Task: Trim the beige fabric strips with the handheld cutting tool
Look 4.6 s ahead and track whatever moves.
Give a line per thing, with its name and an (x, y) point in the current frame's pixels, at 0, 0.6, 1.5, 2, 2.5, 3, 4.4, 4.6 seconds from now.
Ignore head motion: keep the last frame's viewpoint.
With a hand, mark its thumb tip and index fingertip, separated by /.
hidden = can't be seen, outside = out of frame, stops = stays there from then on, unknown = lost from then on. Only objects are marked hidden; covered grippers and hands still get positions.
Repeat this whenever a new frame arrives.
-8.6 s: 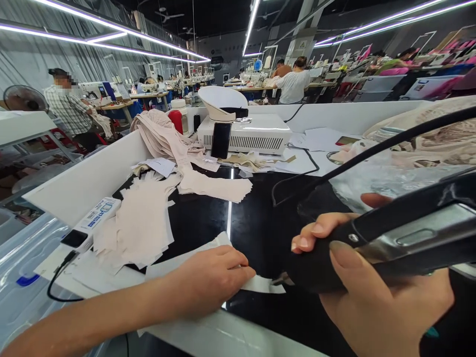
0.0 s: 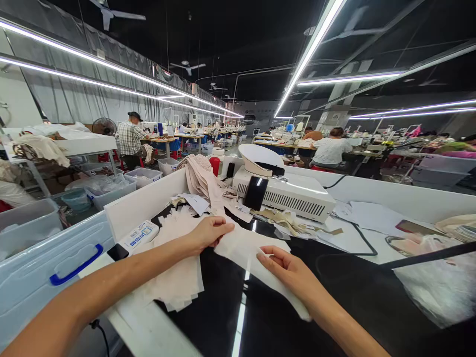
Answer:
beige fabric piece: (249, 254) (243, 237) stops
beige fabric piece: hidden hidden (177, 246) (174, 248) (179, 302) (153, 315) (218, 310) (255, 303)
right hand: (252, 249)/(252, 256) (269, 234)/(274, 239) (250, 269)/(248, 273) (226, 262)/(226, 253) (179, 294)/(187, 283) (131, 350)/(172, 317) (224, 335)/(245, 356) (258, 299)/(245, 305)

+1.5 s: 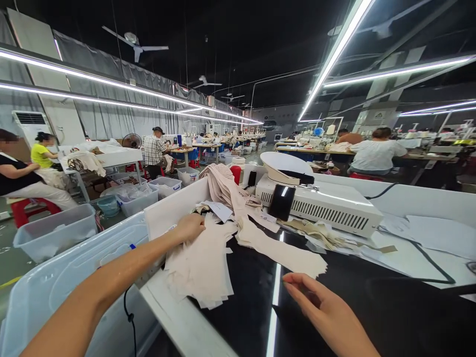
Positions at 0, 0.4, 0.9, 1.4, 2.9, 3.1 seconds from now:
beige fabric piece: (202, 253) (202, 253) (212, 301) (191, 308) (249, 318) (289, 318)
left hand: (211, 230)/(207, 223) (222, 234)/(213, 233) (218, 287)/(215, 272) (209, 291)/(198, 286) (274, 295)/(254, 307) (281, 323)/(278, 323)
right hand: (281, 282)/(279, 287) (256, 270)/(254, 263) (215, 290)/(218, 286) (178, 330)/(205, 316) (258, 343)/outside (292, 315)/(277, 320)

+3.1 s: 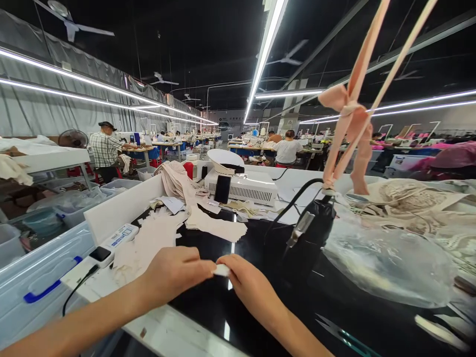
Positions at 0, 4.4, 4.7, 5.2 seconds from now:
beige fabric piece: (221, 270) (217, 291) stops
left hand: (209, 271)/(210, 274) (218, 314)/(227, 335) stops

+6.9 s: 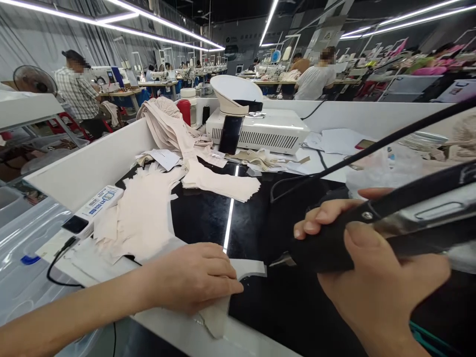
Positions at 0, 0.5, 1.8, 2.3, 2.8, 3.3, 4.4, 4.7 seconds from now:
black handheld cutting tool: (394, 226) (412, 214) (395, 212) (406, 222) (422, 234) (389, 237) (382, 222) (387, 226)
left hand: (230, 289)/(241, 292) (247, 278)/(256, 268) (243, 276)/(252, 266) (242, 274)/(249, 264) (231, 271)/(241, 270) (235, 266)/(238, 268) (236, 270)/(243, 268) (237, 270)/(242, 269)
right hand: (329, 207)/(356, 194) (322, 212)/(334, 196) (303, 206)/(328, 199) (304, 213)/(329, 204) (325, 231)/(340, 210) (318, 226)/(337, 209) (306, 208)/(332, 199) (316, 216)/(330, 200)

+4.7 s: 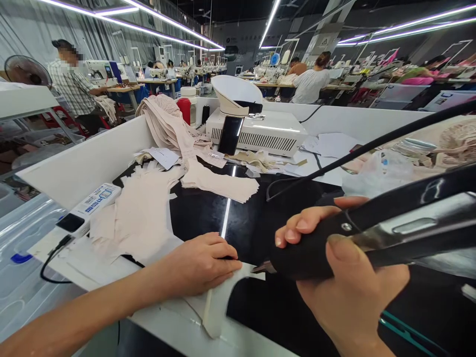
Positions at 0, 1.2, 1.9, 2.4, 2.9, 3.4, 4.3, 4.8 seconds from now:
black handheld cutting tool: (387, 230) (393, 255) (375, 269) (348, 266) (346, 235) (338, 230) (318, 236) (319, 234)
beige fabric piece: (214, 280) (206, 267) (203, 251) (201, 251) (205, 257) (205, 262) (206, 261) (208, 264)
left hand: (235, 270)/(240, 269) (208, 268)/(226, 274) (207, 262)/(218, 273) (243, 335)/(237, 271) (250, 352)/(242, 279) outside/(244, 288) (238, 347)/(238, 286) (243, 356)/(241, 292)
right hand: (318, 218)/(331, 203) (313, 231)/(335, 218) (304, 245)/(331, 230) (286, 245)/(316, 227) (284, 230)/(316, 211) (271, 213)/(301, 201) (266, 215)/(306, 202) (271, 212)/(305, 203)

